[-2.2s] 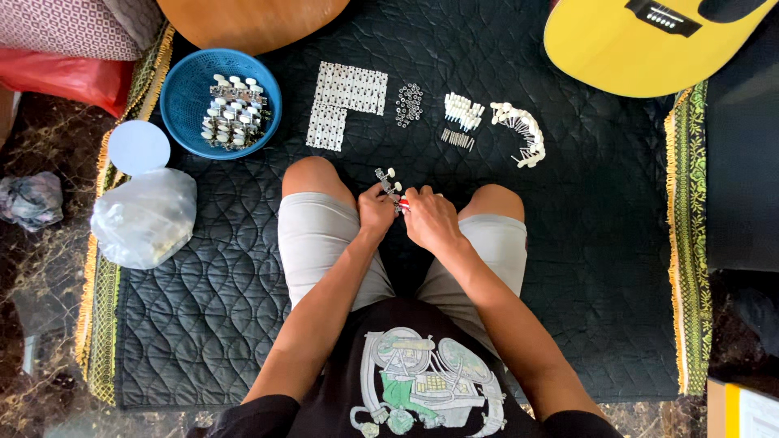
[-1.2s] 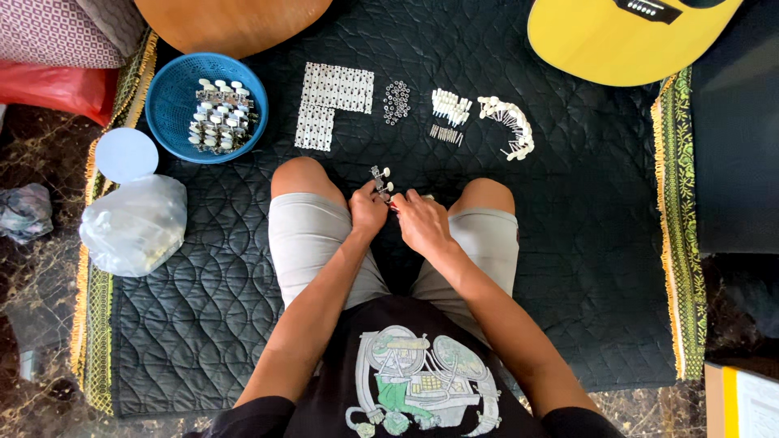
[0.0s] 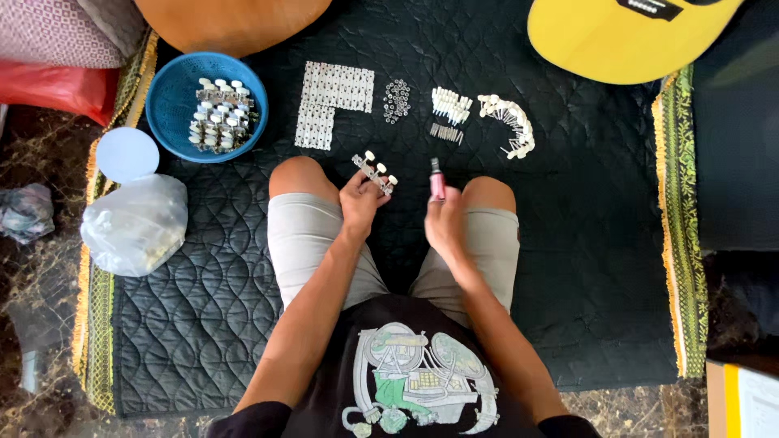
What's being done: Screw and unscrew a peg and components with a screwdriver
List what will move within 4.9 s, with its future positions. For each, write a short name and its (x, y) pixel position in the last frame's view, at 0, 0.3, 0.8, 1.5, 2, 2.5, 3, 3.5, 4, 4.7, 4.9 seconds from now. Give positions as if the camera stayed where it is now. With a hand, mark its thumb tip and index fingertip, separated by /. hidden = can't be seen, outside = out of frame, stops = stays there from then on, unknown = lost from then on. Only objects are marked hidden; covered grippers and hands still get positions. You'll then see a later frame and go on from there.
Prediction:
assembled three-peg tuner strip: (374, 174) (377, 175) (386, 183) (386, 180) (239, 114) (215, 96) (214, 92) (216, 96) (210, 97) stops
flag-pattern screwdriver: (437, 183) (399, 208) (395, 226) stops
left hand: (377, 181)/(372, 168) (387, 180)/(377, 168) (388, 184)/(387, 177) (363, 172)/(374, 177) (349, 183)/(370, 174) (339, 177)/(359, 183) (342, 177)/(360, 185) (344, 180)/(361, 186) (342, 184)/(356, 188) stops
right hand: (436, 196)/(441, 188) (396, 224)/(404, 211) (397, 194)/(395, 191) (401, 187)/(396, 186) (261, 115)/(257, 109) (226, 114)/(224, 105) (219, 105)/(223, 102) (224, 109)/(223, 107) (224, 121)/(220, 119) (211, 114)/(217, 113) (219, 120)/(224, 121)

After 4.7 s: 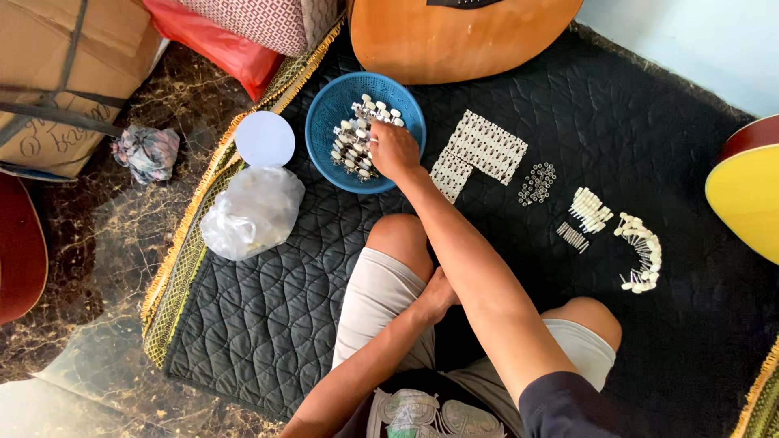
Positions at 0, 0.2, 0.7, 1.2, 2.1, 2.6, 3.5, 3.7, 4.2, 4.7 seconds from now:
metal tuner base plate: hidden hidden hidden hidden (463, 185) (478, 219) (485, 275) stops
white-knob tuning peg: hidden hidden hidden hidden hidden hidden (641, 296) (630, 288) (626, 282) (616, 286)
left hand: (463, 263)/(469, 261) (463, 264)/(469, 262) (463, 264)/(469, 260) (467, 270)/(474, 263) (473, 265)/(479, 281) (464, 253)/(450, 243) (485, 279)/(492, 280) stops
right hand: (368, 141)/(375, 141) (370, 145)/(374, 147) (374, 143)/(376, 146) (414, 180)/(414, 174) (461, 188)/(463, 189) (481, 224)/(482, 227) (645, 302)/(646, 295) (629, 294)/(635, 285) (626, 285)/(627, 279) (613, 291)/(621, 285)

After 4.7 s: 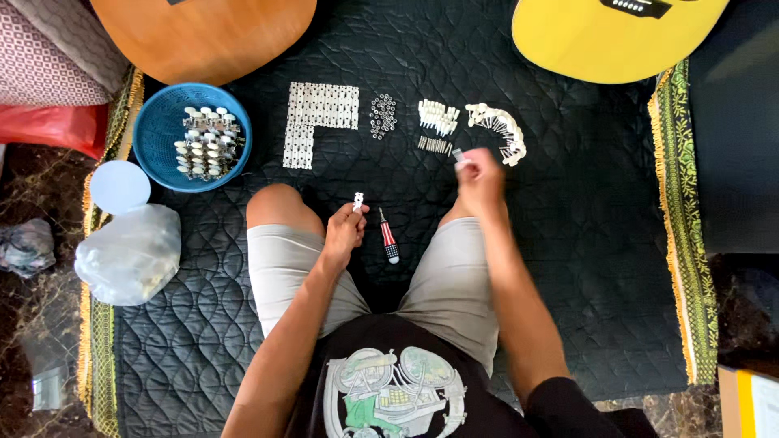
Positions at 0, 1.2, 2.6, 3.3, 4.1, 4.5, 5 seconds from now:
white-knob tuning peg: (460, 159) (381, 210) (375, 215) stops
left hand: (358, 210)/(367, 209) (367, 209)/(378, 220) (358, 206)/(375, 223) stops
right hand: (460, 164)/(463, 156) (380, 214)/(380, 206) (373, 217)/(372, 210) (373, 216)/(372, 209) (377, 220)/(371, 217) (373, 221)/(375, 220) (380, 216)/(381, 219)

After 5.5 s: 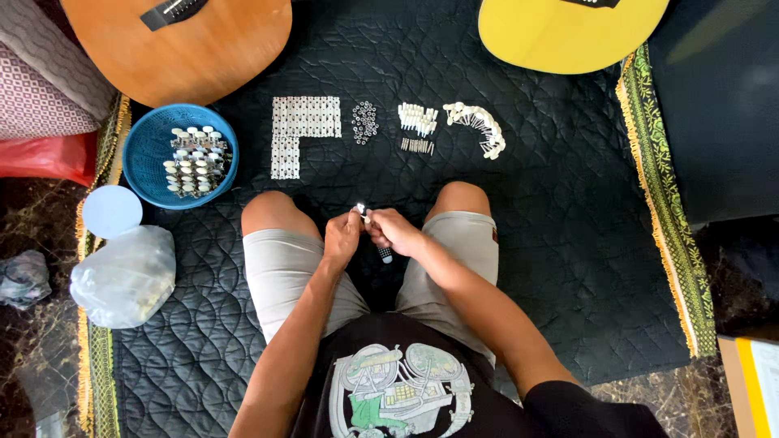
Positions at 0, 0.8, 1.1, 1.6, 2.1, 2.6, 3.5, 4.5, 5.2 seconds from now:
small metal string post: hidden hidden hidden hidden hidden (432, 147) (436, 138) (377, 200) hidden
left hand: (356, 212)/(363, 229) (352, 211)/(361, 229) (356, 211)/(364, 228) (357, 211)/(365, 228) (358, 210)/(365, 230) (356, 209)/(363, 228) (364, 209)/(370, 215) (363, 209)/(370, 205) (363, 211)/(366, 206)
right hand: (366, 214)/(370, 227) (363, 222)/(370, 220) (365, 210)/(367, 225) (365, 212)/(367, 226) (365, 214)/(369, 226) (366, 218)/(372, 223) (432, 149)/(435, 139) (385, 197)/(377, 199) (370, 201)/(366, 198)

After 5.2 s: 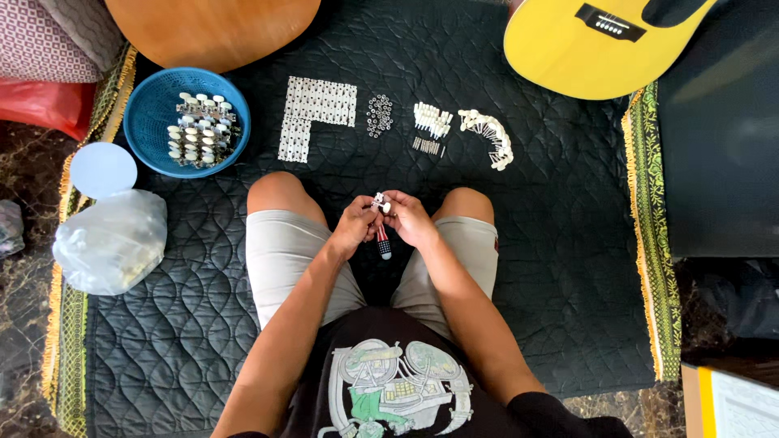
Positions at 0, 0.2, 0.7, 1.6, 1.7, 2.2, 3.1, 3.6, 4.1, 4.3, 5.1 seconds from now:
metal tuner base plate: (376, 203) (376, 203) (375, 216) (368, 202) (364, 199) (360, 199) (372, 207) (372, 210) (373, 210) (372, 210) (366, 201)
white-knob tuning peg: (385, 207) (385, 207) (385, 210) (377, 205) (372, 203) (369, 203) (379, 211) (378, 213) (380, 215) (380, 215) (376, 204)
small metal gear: hidden hidden hidden (387, 130) (386, 127) (383, 137) (376, 204) (377, 206) (377, 208) (376, 207) hidden
left hand: (376, 207)/(378, 203) (375, 208)/(379, 204) (378, 213)/(385, 206) (366, 207)/(377, 200) (364, 206)/(374, 199) (359, 202)/(367, 195) (368, 210)/(373, 199) (370, 215)/(373, 203) (370, 217)/(374, 205) (372, 214)/(376, 206) (361, 207)/(369, 198)
right hand: (382, 198)/(379, 194) (379, 200)/(377, 196) (375, 204)/(371, 199) (388, 129)/(389, 127) (387, 126)/(389, 124) (384, 136)/(387, 138) (380, 205)/(379, 203) (377, 207)/(380, 203) (378, 209)/(380, 204) (376, 208)/(378, 204) (376, 247)/(389, 226)

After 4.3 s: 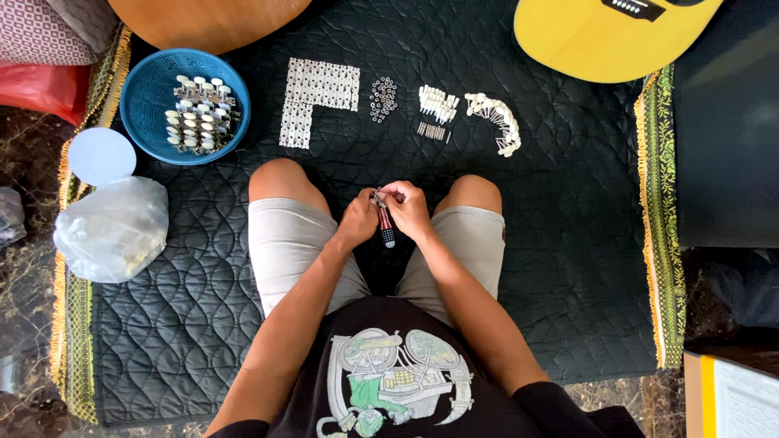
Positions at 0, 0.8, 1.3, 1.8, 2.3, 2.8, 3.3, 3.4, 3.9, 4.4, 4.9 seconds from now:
flag-pattern screwdriver: (385, 224) (382, 216) (419, 181) (404, 208) (402, 206) stops
left hand: (373, 202)/(378, 193) (362, 194)/(371, 185) (363, 193)/(367, 185) (369, 196)/(372, 189) (370, 197)/(372, 189) (369, 204)/(365, 184) (370, 206)/(358, 178) stops
right hand: (377, 196)/(379, 191) (377, 235)/(390, 213) (411, 191)/(418, 177) (397, 213)/(402, 200) (397, 213)/(402, 199) (400, 215)/(400, 201) (400, 220)/(407, 204) (403, 212)/(405, 203) (407, 206)/(406, 199) (403, 207)/(407, 193) (404, 212)/(409, 197)

